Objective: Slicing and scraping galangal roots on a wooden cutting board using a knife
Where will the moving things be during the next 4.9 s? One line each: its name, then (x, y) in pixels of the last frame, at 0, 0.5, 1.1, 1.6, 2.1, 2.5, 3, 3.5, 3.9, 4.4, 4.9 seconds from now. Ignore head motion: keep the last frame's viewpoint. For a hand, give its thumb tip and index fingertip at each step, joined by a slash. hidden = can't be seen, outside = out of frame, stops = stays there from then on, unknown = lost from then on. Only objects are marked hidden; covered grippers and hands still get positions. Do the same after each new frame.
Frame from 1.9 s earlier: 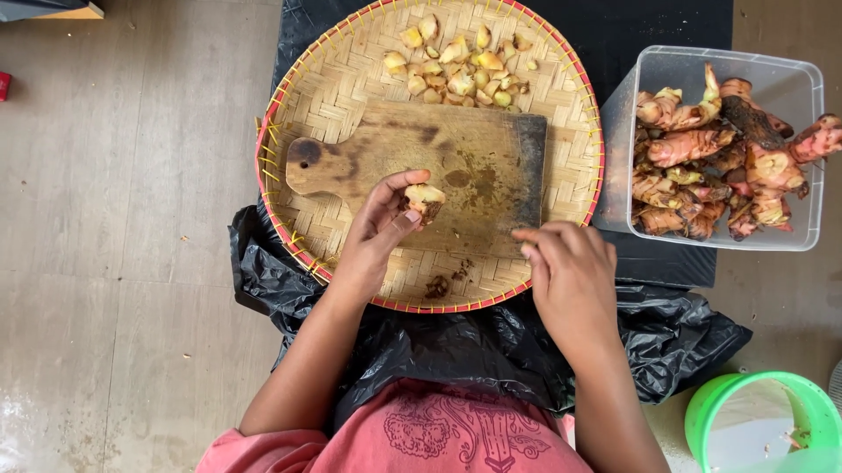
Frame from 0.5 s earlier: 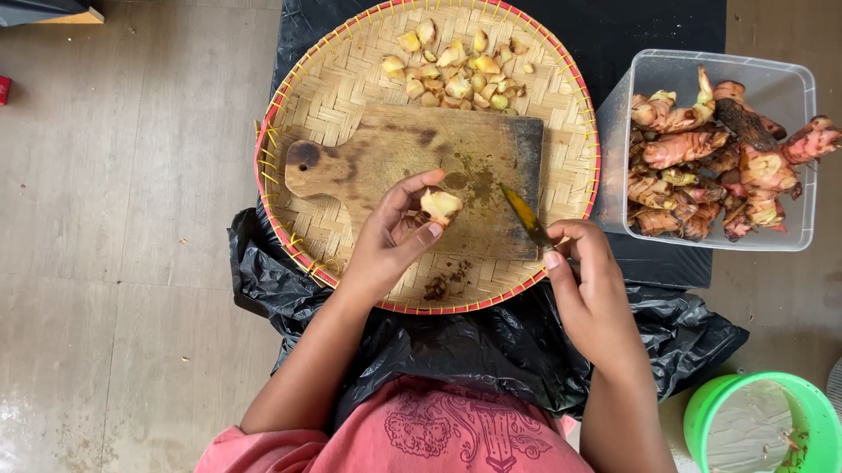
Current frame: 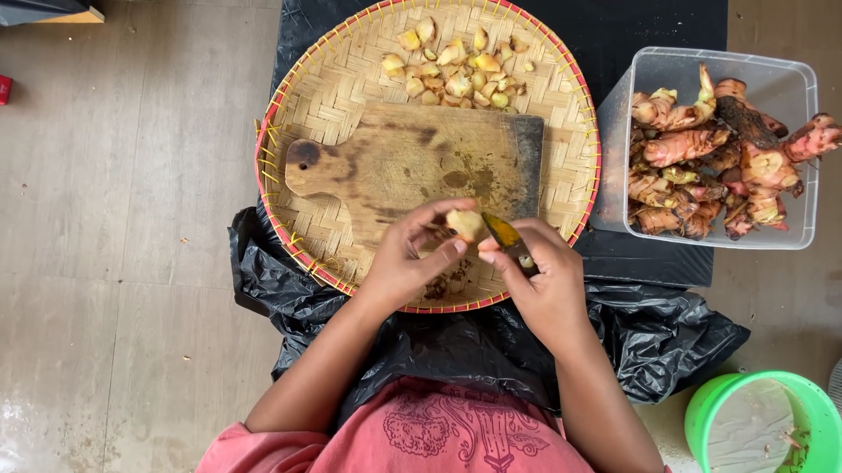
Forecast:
small paring knife: (512, 244) (488, 250) (504, 220) (490, 219) (469, 188) (485, 217) (482, 212) (475, 186) (498, 222) (483, 219) (479, 198)
trimmed galangal root piece: (462, 225) (439, 197) (459, 195) stops
left hand: (464, 246)/(470, 201) (445, 215)/(442, 192) (457, 215)/(467, 185) (456, 205)/(465, 181) (457, 203)/(462, 184) (462, 201)/(462, 182) (463, 200)/(472, 179) (467, 202)/(470, 181) (465, 203)/(466, 184) (460, 206)/(460, 186) (463, 204)/(459, 188)
right hand: (485, 248)/(483, 244) (483, 278)/(489, 245) (514, 249)/(511, 203) (498, 253)/(490, 206) (480, 246)/(474, 194) (507, 284)/(495, 224) (487, 287)/(492, 220) (479, 245)/(477, 211) (509, 267)/(510, 228) (488, 260)/(498, 235) (490, 244)/(495, 220)

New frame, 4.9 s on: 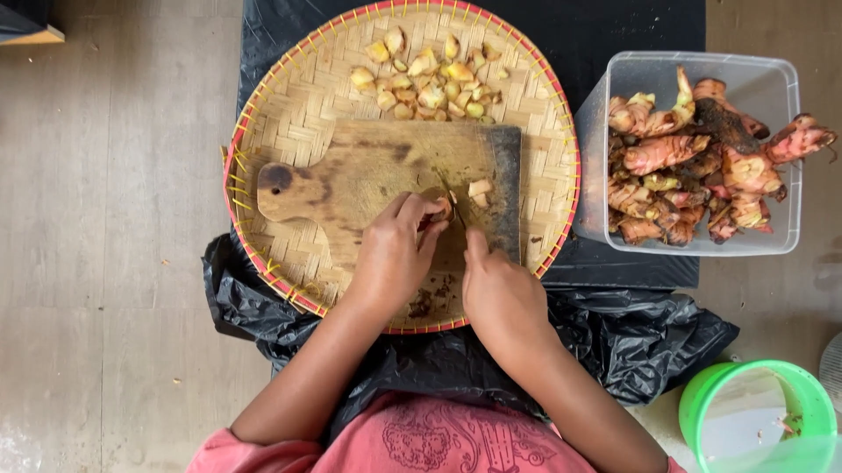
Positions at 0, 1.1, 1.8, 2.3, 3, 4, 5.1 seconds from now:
small paring knife: (459, 214) (454, 199) (466, 236) (454, 208) (475, 234) (467, 232) (463, 235)
right hand: (472, 261)/(477, 235) (463, 251)/(468, 220) (474, 279)/(480, 255) (464, 256)/(467, 223) (491, 282)/(493, 261) (476, 279)/(485, 254) (483, 293)/(483, 257)

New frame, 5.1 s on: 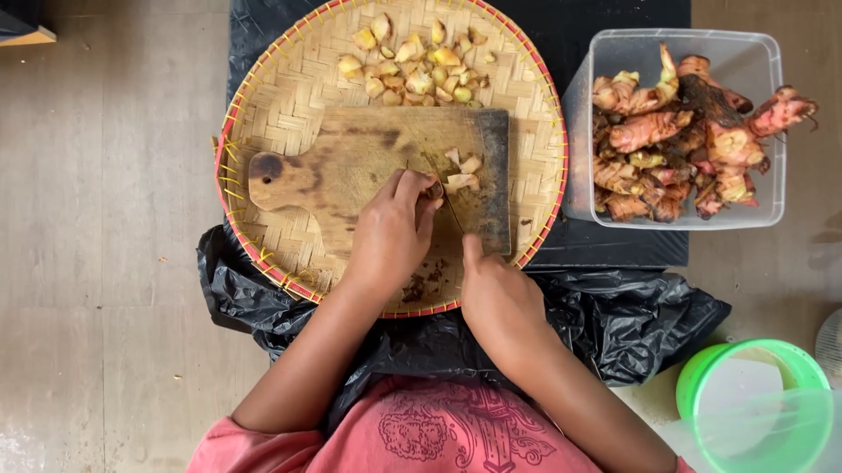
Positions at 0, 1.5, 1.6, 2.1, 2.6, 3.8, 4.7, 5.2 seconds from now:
small paring knife: (455, 218) (460, 221) (466, 223) (451, 204) (446, 185) (458, 208) (452, 216) (444, 211)
left hand: (438, 204)/(428, 186) (437, 197)/(434, 184) (436, 196)/(434, 180) (425, 196)/(427, 183) (430, 196)/(427, 188) (410, 214)/(412, 190) (425, 215)/(429, 191) (420, 214)/(425, 188)
right hand: (475, 275)/(476, 240) (476, 273)/(480, 245) (480, 271)/(488, 245) (463, 255)/(469, 232) (453, 232)/(460, 201) (471, 249)/(476, 230) (466, 253)/(468, 234) (469, 267)/(468, 231)

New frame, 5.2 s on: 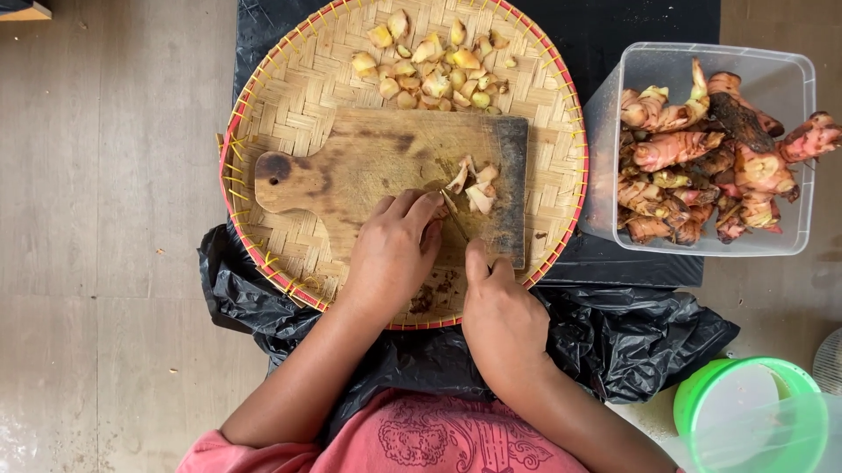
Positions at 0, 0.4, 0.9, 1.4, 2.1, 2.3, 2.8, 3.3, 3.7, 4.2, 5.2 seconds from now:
small paring knife: (458, 223) (453, 199) (479, 227) (460, 216) (448, 191) (455, 201) (458, 212) (463, 221) (474, 237) (463, 224) (470, 237)
right hand: (481, 281)/(481, 245) (467, 254)/(468, 221) (500, 275)/(505, 257) (477, 267)/(479, 242) (467, 243)/(464, 202) (467, 261)/(468, 219) (464, 260)/(472, 224) (471, 261)/(483, 236) (486, 280)/(497, 253) (470, 266)/(481, 248) (483, 288)/(493, 272)

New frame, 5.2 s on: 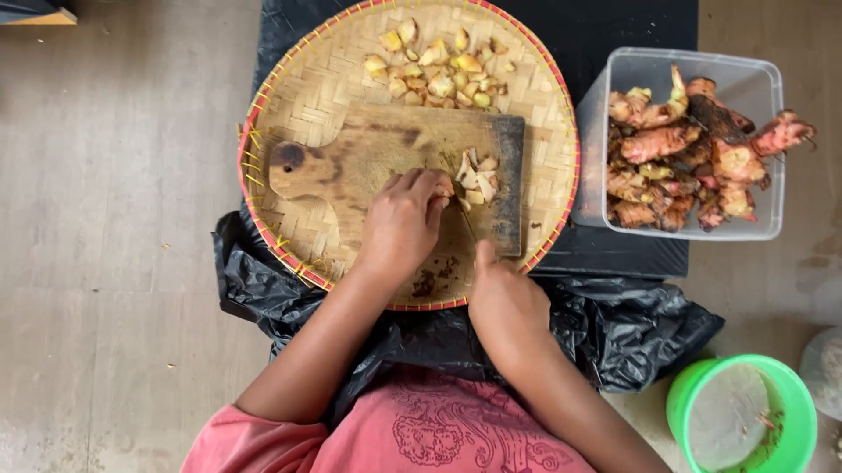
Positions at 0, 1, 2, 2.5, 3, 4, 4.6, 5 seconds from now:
small paring knife: (468, 225) (461, 203) (472, 218) (454, 188) (469, 223) (465, 217) (478, 206) (465, 209)
right hand: (481, 272)/(490, 259) (472, 241)/(477, 219) (480, 255)/(486, 241) (467, 242)/(469, 219) (483, 263)/(491, 252) (488, 276)/(487, 244) (489, 243)/(495, 233) (471, 255)/(480, 239)

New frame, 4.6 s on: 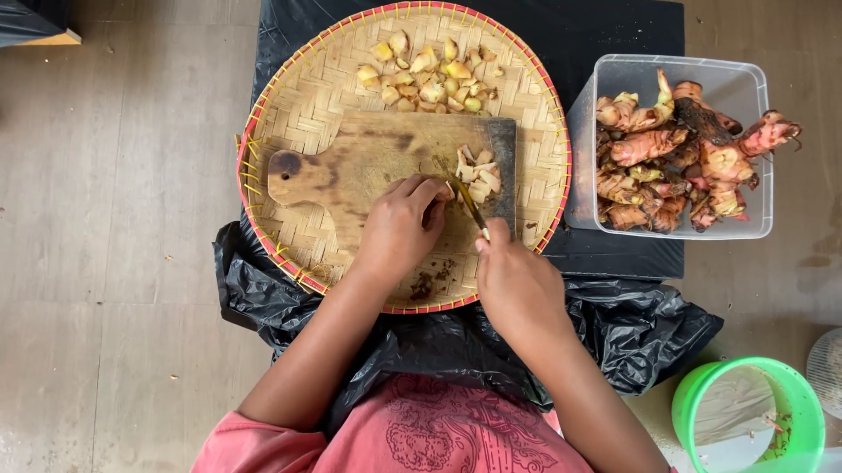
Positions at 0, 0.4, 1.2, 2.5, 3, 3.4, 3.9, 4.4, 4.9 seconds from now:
right hand: (483, 246)/(489, 237) (466, 259)/(476, 243) (483, 270)/(492, 256) (484, 266)/(482, 249) (469, 249)/(477, 225) (483, 254)/(489, 242) (471, 256)/(481, 244) (471, 254)/(470, 237) (470, 254)/(481, 242)

